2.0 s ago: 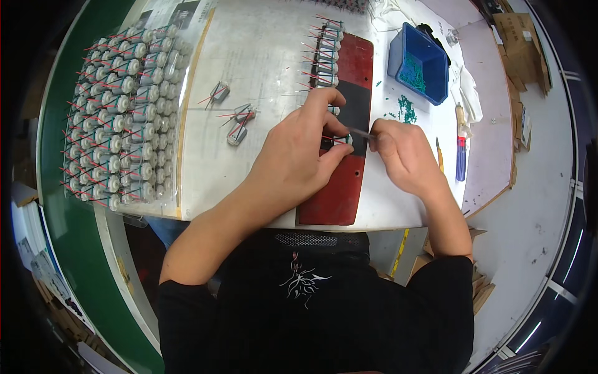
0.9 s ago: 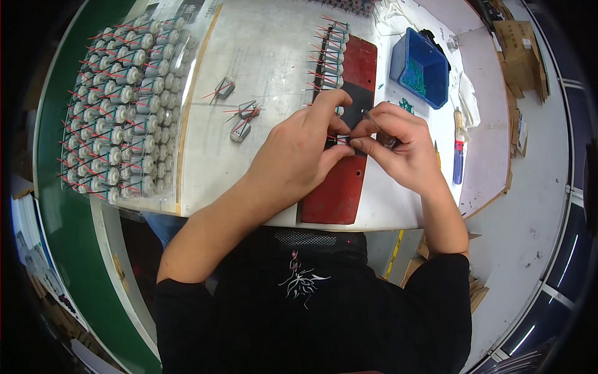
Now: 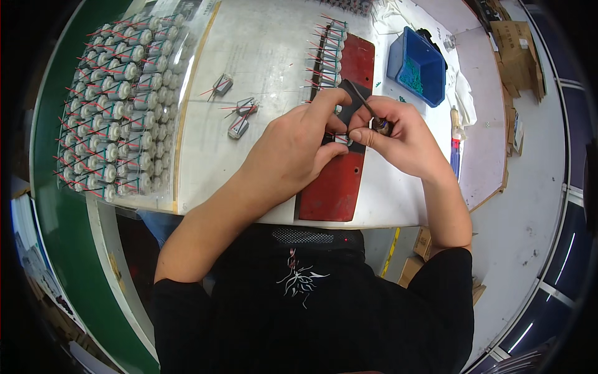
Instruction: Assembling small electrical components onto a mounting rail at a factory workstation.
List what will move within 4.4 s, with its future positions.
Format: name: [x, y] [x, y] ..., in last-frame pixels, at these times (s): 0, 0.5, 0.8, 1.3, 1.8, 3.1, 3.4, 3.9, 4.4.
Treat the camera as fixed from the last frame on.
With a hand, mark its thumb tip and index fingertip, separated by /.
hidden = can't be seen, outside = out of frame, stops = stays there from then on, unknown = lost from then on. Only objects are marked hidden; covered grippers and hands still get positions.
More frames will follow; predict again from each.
dark-handled flat screwdriver: [373, 114] [373, 117] [374, 121] [351, 137] [349, 135] [412, 123] [390, 120] stops
small silver motor with wires: [342, 139] [341, 137] [343, 138] [344, 139] [343, 139] [332, 121] stops
left hand: [342, 150]/[345, 105] [347, 146]/[345, 98] [344, 144]/[343, 96] [343, 145]/[349, 98] [344, 146]/[350, 98] [322, 131]/[334, 98] [258, 130]/[244, 100] [234, 144]/[214, 114] [328, 191]/[346, 171]
right hand: [352, 135]/[358, 132] [352, 138]/[360, 131] [360, 134]/[369, 134] [355, 136]/[373, 138] [349, 137]/[370, 143] [395, 117]/[404, 120] [379, 133]/[390, 128] [384, 130]/[392, 127] [388, 129]/[396, 126]

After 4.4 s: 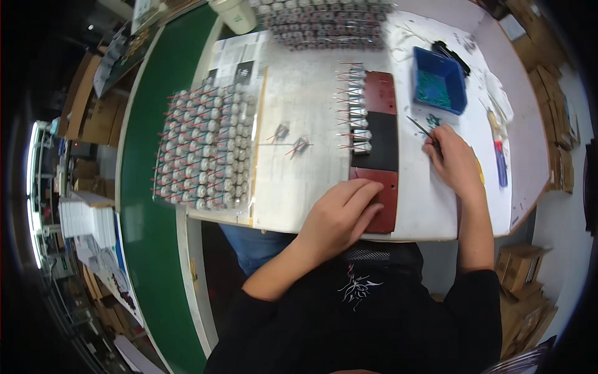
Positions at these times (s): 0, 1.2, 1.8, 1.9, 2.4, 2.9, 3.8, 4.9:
dark-handled flat screwdriver: [429, 136] [433, 170] [432, 143] [422, 137] [406, 141] [403, 143] [409, 156] [393, 143]
small silver motor with wires: hidden hidden [366, 161] [368, 161] [376, 166] [374, 168] [377, 166] hidden
left hand: [372, 206]/[382, 186] [386, 188]/[377, 149] [366, 176]/[351, 150] [364, 173]/[358, 154] [373, 174]/[369, 149] [378, 174]/[371, 147] [379, 172]/[368, 138] unknown
right hand: [429, 147]/[435, 142] [393, 183]/[397, 180] [402, 154]/[401, 150] [399, 146]/[397, 143] [385, 161]/[388, 157] [386, 162]/[386, 158] [409, 168]/[413, 163] [385, 161]/[390, 157]

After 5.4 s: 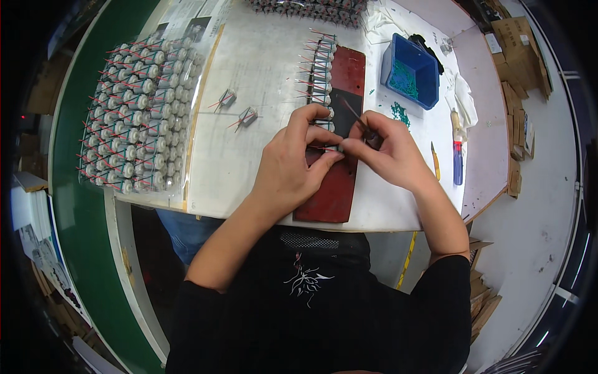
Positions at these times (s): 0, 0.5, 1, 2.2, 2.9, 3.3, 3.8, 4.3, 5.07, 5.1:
dark-handled flat screwdriver: [364, 128] [343, 146] [342, 143] [398, 117] [413, 123] [418, 126] [361, 241] [381, 171] [362, 152] [362, 152]
small silver motor with wires: [248, 117] [248, 117] [248, 117] [246, 118] [328, 178] [330, 173] stops
left hand: [336, 156]/[324, 116] [336, 155]/[327, 114] [335, 156]/[327, 116] [250, 131]/[238, 104] [322, 188]/[328, 156] [325, 181]/[327, 151] [338, 205]/[332, 156] [332, 187]/[308, 146] [331, 182]/[324, 142] [332, 182]/[324, 142]
right hand: [349, 143]/[358, 145] [344, 147]/[367, 148] [343, 147]/[368, 149] [388, 125]/[393, 122] [398, 121]/[399, 115] [393, 131]/[391, 118] [357, 204]/[347, 205] [339, 182]/[342, 175] [342, 171]/[343, 165] [342, 171]/[343, 165]

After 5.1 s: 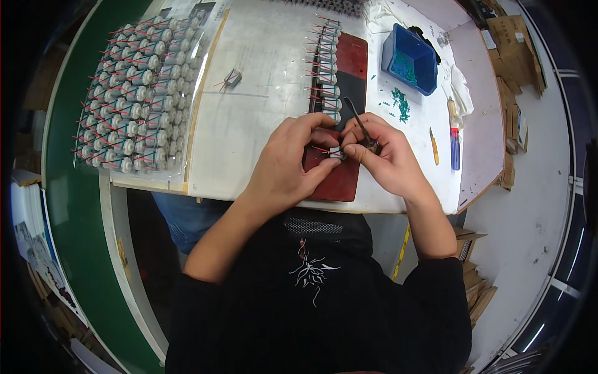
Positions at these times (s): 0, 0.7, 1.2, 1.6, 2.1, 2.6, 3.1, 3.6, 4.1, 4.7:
dark-handled flat screwdriver: [364, 134] [362, 133] [363, 134] [377, 134] [355, 151] [348, 149] [347, 152] [417, 117] [392, 97] [421, 129]
small silver motor with wires: [336, 153] [337, 153] [337, 153] [336, 151] [337, 150] [337, 150] [336, 150] [324, 134] stops
small silver motor with wires: [233, 79] [233, 79] [233, 79] [233, 79] [233, 79] [233, 79] [233, 79] [233, 79] [240, 79] [334, 165]
left hand: [336, 162]/[329, 122] [336, 161]/[329, 126] [337, 163]/[330, 124] [345, 160]/[335, 117] [342, 159]/[334, 117] [343, 160]/[337, 119] [341, 159]/[335, 122] [324, 148]/[326, 115] [240, 91]/[232, 62] [327, 175]/[346, 143]
right hand: [346, 151]/[346, 146] [344, 150]/[347, 143] [345, 151]/[349, 147] [347, 147]/[356, 144] [357, 152]/[372, 152] [349, 151]/[367, 152] [349, 153]/[366, 154] [401, 111]/[404, 113] [390, 106]/[392, 102] [392, 129]/[390, 122]

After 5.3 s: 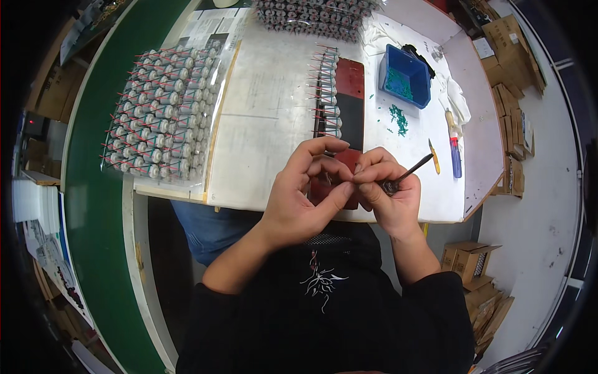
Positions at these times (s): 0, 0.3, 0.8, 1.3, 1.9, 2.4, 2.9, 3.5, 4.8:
dark-handled flat screwdriver: [400, 179] [403, 186] [378, 156] [373, 159] [369, 156] [378, 155] [357, 175] [353, 174] [413, 133]
small silver motor with wires: [338, 176] [338, 176] [339, 177] [339, 176] [339, 177] [339, 178] [340, 178] [340, 177] [328, 164]
left hand: [350, 188]/[341, 142] [349, 194]/[344, 153] [336, 184]/[334, 149] [337, 184]/[335, 150] [338, 185]/[334, 150] [346, 183]/[339, 145] [346, 184]/[341, 142] [345, 183]/[342, 148] [306, 45]/[288, 44]
right hand: [354, 187]/[353, 180] [356, 197]/[361, 185] [353, 169]/[355, 168] [350, 173]/[351, 169] [348, 173]/[349, 170] [353, 171]/[360, 170] [357, 175]/[375, 175] [352, 175]/[372, 180] [426, 115]/[398, 147]

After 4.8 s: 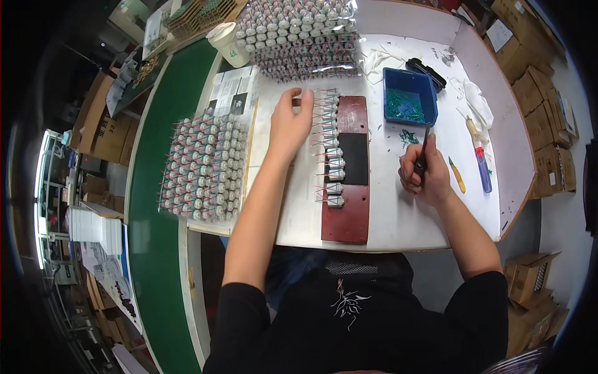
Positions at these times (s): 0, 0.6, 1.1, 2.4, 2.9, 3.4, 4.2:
row of small wired motors: [330, 113] [329, 112] [329, 112] [319, 95] [217, 127] [220, 132] [227, 137]
left hand: [308, 92]/[298, 93] [318, 83]/[311, 91] [318, 84]/[312, 96] [312, 67]/[304, 81] [218, 96]/[210, 116] [218, 105]/[211, 115] [230, 119]/[233, 100]

